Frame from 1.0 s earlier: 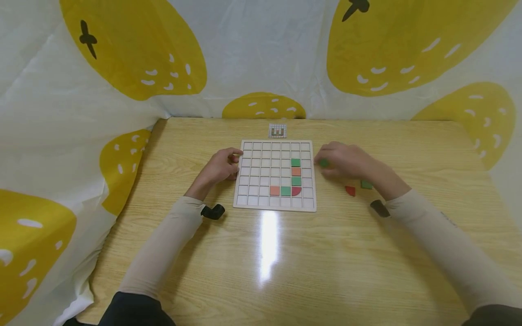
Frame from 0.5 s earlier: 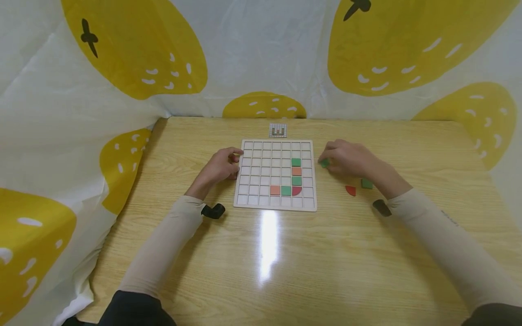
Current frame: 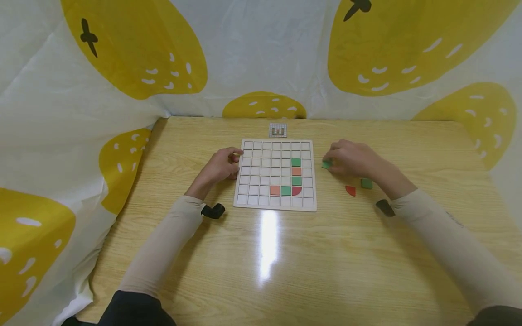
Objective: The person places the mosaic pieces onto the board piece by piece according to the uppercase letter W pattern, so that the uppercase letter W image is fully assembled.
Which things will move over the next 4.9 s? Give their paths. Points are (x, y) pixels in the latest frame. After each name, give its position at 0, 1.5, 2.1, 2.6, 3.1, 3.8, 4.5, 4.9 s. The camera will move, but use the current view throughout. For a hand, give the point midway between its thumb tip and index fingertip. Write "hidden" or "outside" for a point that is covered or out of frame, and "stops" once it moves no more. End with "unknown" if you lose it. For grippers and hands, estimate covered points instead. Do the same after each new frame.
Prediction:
green square tile: (327, 165) (326, 167) (325, 166) (321, 163) (314, 163) (303, 164) (295, 166) (289, 169)
right hand: (334, 167) (334, 169) (332, 168) (329, 165) (321, 165) (310, 166) (300, 169) (296, 171)

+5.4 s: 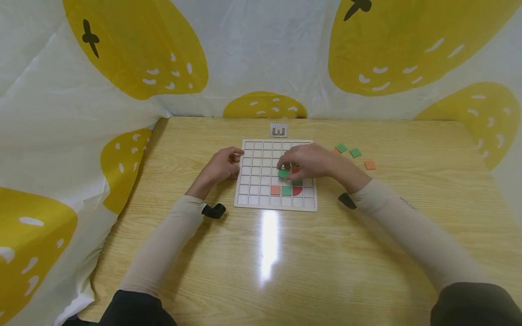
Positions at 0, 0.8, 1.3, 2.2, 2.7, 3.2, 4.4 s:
green square tile: (283, 173) (277, 179) stops
right hand: (289, 176) (283, 181) (282, 182) (302, 174) (316, 168) (329, 165) (342, 156)

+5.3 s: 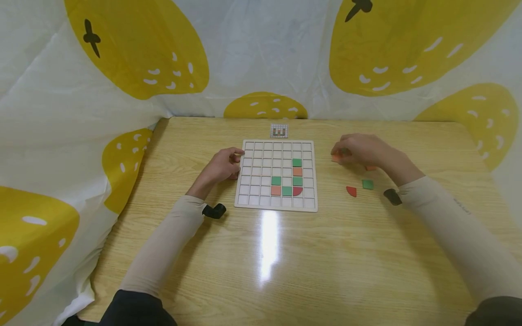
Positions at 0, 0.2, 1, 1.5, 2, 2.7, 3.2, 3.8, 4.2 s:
orange square tile: (336, 158) (336, 159) (335, 158) (330, 157) (320, 157) (305, 160) (292, 163) (282, 167) (278, 169)
right hand: (342, 161) (342, 161) (342, 160) (337, 158) (327, 157) (310, 161) (299, 165) (288, 168) (283, 170)

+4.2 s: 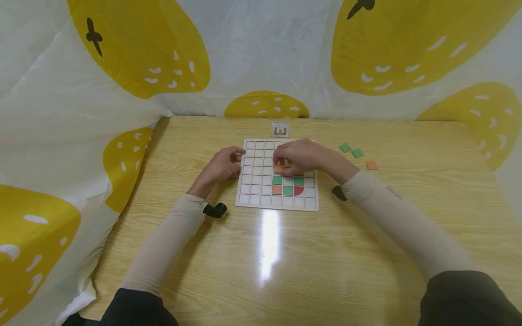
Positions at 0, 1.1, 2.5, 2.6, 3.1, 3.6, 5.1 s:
right hand: (284, 169) (292, 170) (342, 166) (346, 167) (365, 169) (378, 168) (370, 170)

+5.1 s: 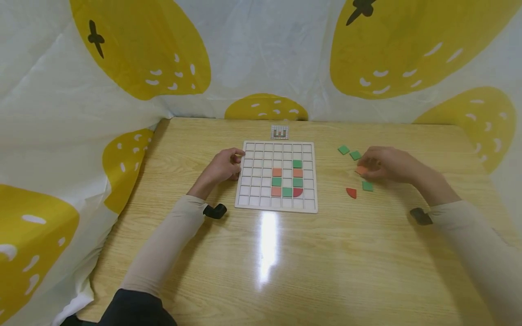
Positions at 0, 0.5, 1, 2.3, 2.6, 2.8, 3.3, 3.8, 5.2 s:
orange square tile: (361, 170) (357, 168) (351, 167) (335, 162) (326, 161) (320, 159) (307, 161) (294, 163) (266, 168)
right hand: (368, 172) (363, 171) (359, 171) (342, 164) (333, 162) (327, 161) (313, 162) (300, 164) (270, 170)

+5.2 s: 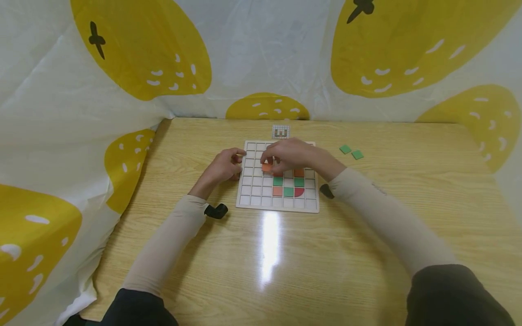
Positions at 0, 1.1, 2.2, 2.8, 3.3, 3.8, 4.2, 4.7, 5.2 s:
orange square tile: (268, 168) (257, 172) stops
right hand: (271, 169) (262, 173) (276, 165) (296, 163) (316, 162) (333, 159) (346, 157) (358, 158) (366, 159)

